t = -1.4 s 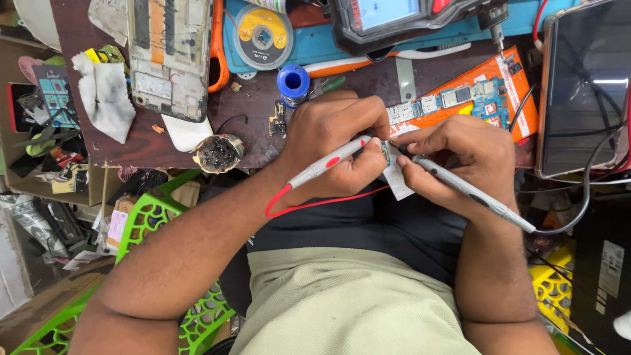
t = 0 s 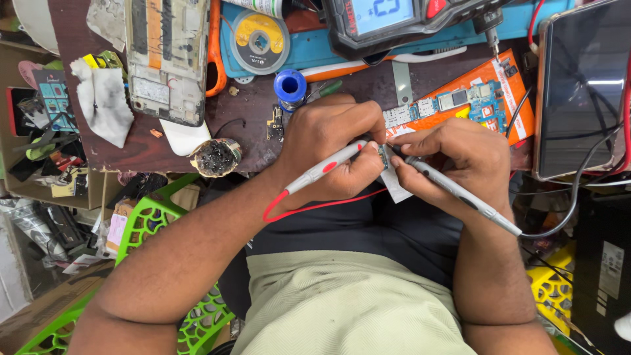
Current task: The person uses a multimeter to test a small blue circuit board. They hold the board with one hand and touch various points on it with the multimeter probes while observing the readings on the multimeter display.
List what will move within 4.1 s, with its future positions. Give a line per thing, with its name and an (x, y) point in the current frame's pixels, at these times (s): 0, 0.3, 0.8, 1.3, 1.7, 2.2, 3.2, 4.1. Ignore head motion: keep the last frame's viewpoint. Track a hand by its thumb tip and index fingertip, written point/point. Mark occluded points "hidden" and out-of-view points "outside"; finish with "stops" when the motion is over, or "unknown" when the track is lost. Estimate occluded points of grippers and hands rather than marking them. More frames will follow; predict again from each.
grey multimeter probe with red lead: (325, 167) (324, 168) (300, 172) (333, 184) (335, 174) (344, 171) stops
grey multimeter probe with black lead: (460, 194) (459, 195) (562, 205) (509, 201) (498, 193) stops
small blue circuit board: (446, 103) (446, 103) (446, 103) (427, 112) (410, 117) stops
left hand: (372, 148)/(370, 141) (370, 148)/(369, 141) (355, 151)/(357, 143) (382, 149)/(387, 131) (403, 161)/(401, 140) stops
right hand: (393, 160)/(413, 151) (392, 158)/(410, 150) (541, 120)/(530, 122) (479, 128)/(477, 123) (461, 129)/(460, 120) (450, 150)/(460, 134) (428, 156)/(447, 151) (428, 156)/(446, 152)

